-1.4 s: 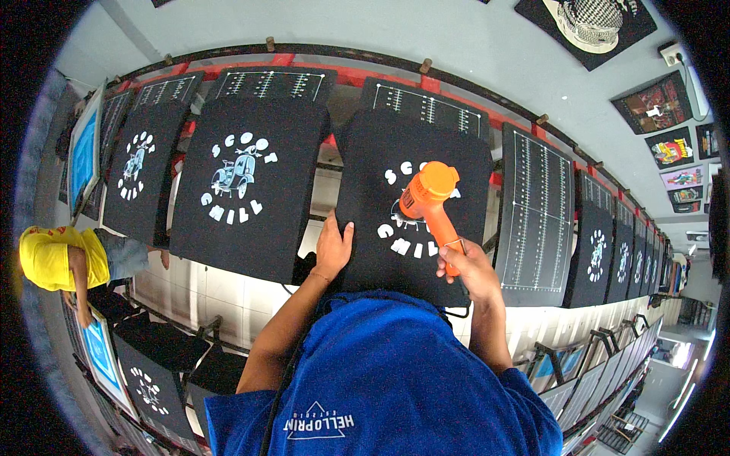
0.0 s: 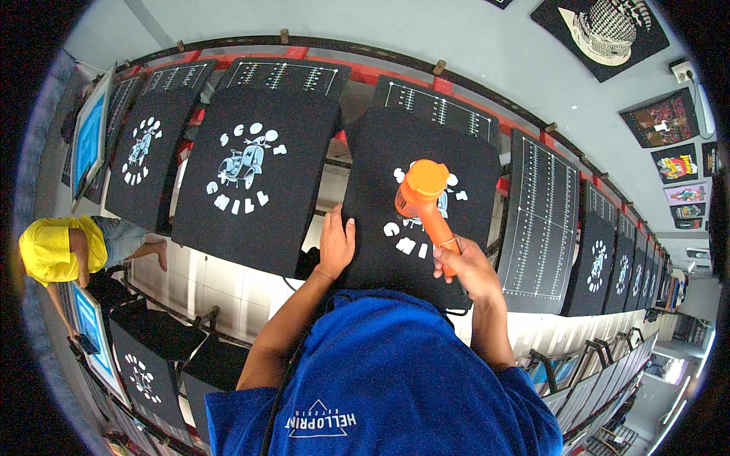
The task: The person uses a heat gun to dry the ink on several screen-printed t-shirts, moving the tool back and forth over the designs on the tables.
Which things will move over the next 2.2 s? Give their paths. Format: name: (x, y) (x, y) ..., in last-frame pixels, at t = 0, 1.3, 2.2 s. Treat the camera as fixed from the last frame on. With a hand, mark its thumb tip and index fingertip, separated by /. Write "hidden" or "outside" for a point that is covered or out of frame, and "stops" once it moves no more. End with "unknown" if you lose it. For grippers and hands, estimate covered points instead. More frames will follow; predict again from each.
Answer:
orange heat gun: (427, 204) (450, 212) (484, 217)
right hand: (435, 249)/(434, 247) (455, 257)/(453, 259) (480, 255)/(478, 258)

